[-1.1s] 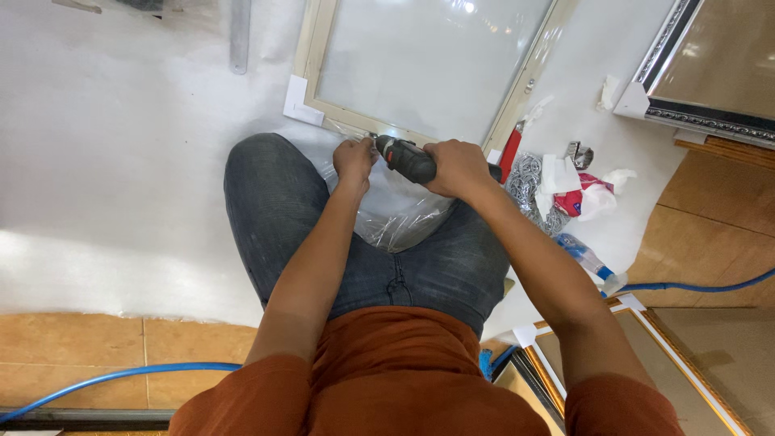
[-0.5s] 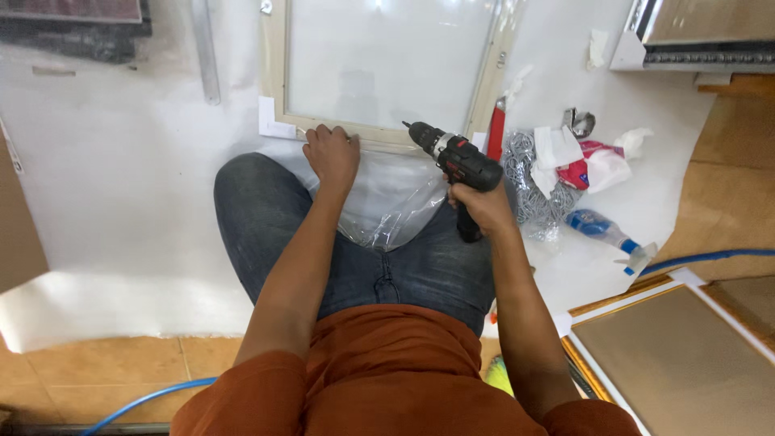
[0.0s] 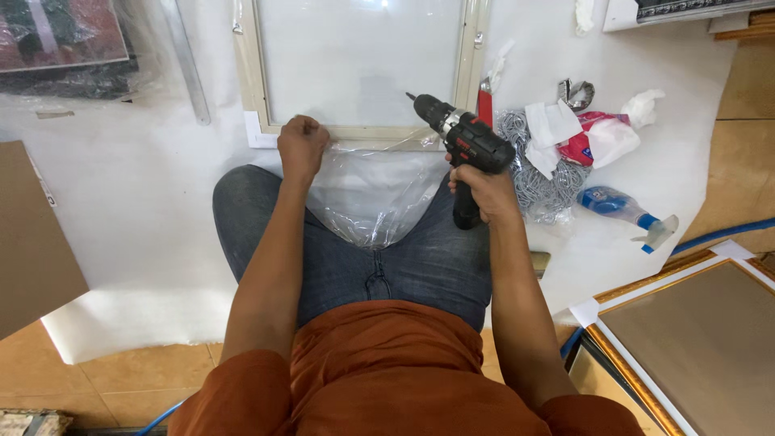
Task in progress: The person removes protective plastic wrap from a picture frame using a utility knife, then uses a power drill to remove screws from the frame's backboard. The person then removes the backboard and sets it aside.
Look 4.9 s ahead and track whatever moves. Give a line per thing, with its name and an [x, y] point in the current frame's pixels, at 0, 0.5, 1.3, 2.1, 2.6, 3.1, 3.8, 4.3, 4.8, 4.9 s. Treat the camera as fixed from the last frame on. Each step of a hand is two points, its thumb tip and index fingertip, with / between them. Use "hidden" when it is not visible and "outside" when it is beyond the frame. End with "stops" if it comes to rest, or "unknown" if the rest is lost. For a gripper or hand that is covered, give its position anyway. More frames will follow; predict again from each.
black cordless power drill: [472, 143] [464, 138] [439, 137] [440, 136] [437, 135] [438, 135] [429, 135] [379, 142] stops
left hand: [321, 129]/[316, 128] [331, 141]/[328, 137] [341, 143]/[326, 145] [345, 148]/[330, 153] [345, 145]/[327, 148] [334, 149]/[321, 147] [337, 159]/[334, 150] [339, 150]/[332, 146] [334, 143]/[324, 126] [334, 143]/[328, 125]
right hand: [454, 172]/[451, 150] [447, 168]/[444, 149] [423, 164]/[414, 153] [424, 164]/[414, 152] [422, 163]/[414, 152] [422, 162]/[412, 151] [407, 164]/[405, 147] [366, 167]/[363, 149] [369, 162]/[366, 142] [369, 161]/[366, 143]

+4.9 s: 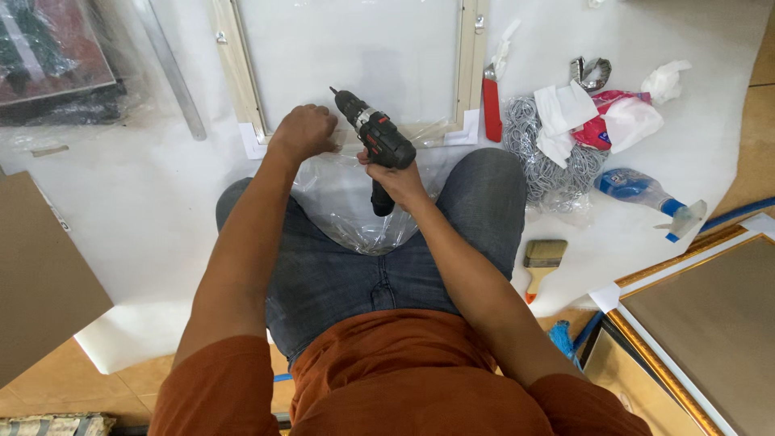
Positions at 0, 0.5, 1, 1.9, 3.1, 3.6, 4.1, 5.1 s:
black cordless power drill: [383, 142] [382, 143] [400, 135] [539, 128] outside outside outside outside
small metal frame hanger: hidden hidden [280, 117] hidden outside stops
left hand: [335, 149]/[326, 131] [332, 145]/[344, 146] [274, 101]/[272, 113] outside unknown
right hand: [369, 168]/[365, 149] [370, 168]/[366, 148] [385, 159]/[385, 136] [516, 142]/[508, 127] outside outside outside outside

